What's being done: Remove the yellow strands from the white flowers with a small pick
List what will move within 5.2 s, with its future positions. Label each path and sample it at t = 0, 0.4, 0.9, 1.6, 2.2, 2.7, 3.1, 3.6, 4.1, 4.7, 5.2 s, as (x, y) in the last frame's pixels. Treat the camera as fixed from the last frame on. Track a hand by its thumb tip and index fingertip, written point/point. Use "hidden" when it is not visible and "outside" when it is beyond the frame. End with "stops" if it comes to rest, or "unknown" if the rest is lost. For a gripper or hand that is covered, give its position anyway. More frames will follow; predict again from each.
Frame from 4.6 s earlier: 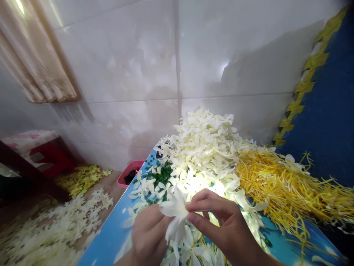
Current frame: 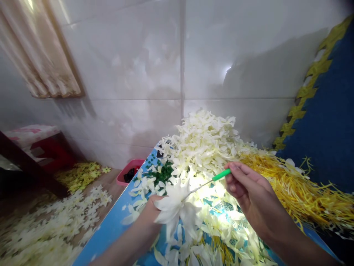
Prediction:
white layered flower: (178, 209) (174, 201) (166, 184) (170, 188) (170, 186) (170, 184) (171, 186) (172, 191) (174, 195) (174, 199) (174, 201)
green-handled pick: (211, 181) (204, 188) (220, 180) (197, 196) stops
white petal layer: hidden hidden hidden hidden (197, 176) (186, 182) (180, 189) (178, 195) hidden hidden hidden
left hand: (181, 208)/(170, 213) (176, 200)/(165, 201) (170, 193)/(163, 188) (169, 200)/(165, 192) (171, 197)/(167, 202) (171, 193)/(171, 195) (172, 193)/(173, 194) (172, 197)/(175, 197) (177, 201)/(176, 204) (180, 207)/(178, 211) (181, 205)/(179, 209)
right hand: (229, 166)/(228, 168) (224, 173)/(220, 177) (239, 166)/(236, 169) (208, 170)/(204, 166) (201, 189)/(194, 192) (199, 200)/(189, 205) (199, 211)/(185, 209) (193, 219)/(181, 216) (193, 197)/(191, 192) (186, 201)/(181, 198) (186, 199)/(182, 199)

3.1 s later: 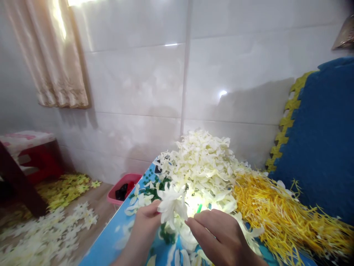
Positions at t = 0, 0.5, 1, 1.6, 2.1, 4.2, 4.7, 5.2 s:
white layered flower: (172, 204) (173, 209) (175, 213) (177, 217) (177, 219) (147, 187) outside hidden
left hand: (173, 211)/(174, 213) (173, 216)/(176, 216) (179, 220)/(177, 223) (182, 226)/(179, 231) (182, 224)/(180, 229) (156, 200)/(147, 191) unknown
right hand: (202, 230)/(187, 227) (196, 237)/(184, 235) (196, 215)/(193, 209) (189, 219)/(184, 215) (188, 216)/(185, 217) outside outside outside

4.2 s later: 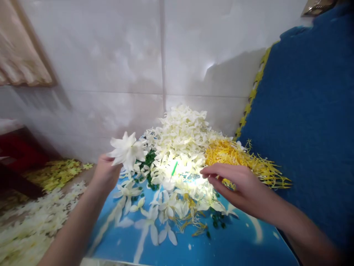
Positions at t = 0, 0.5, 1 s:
white layered flower: (128, 151) (146, 211) outside
small green flower base: hidden (217, 223) (216, 262)
right hand: (214, 183)/(205, 183) (221, 227)/(213, 225) (218, 259)/(213, 250)

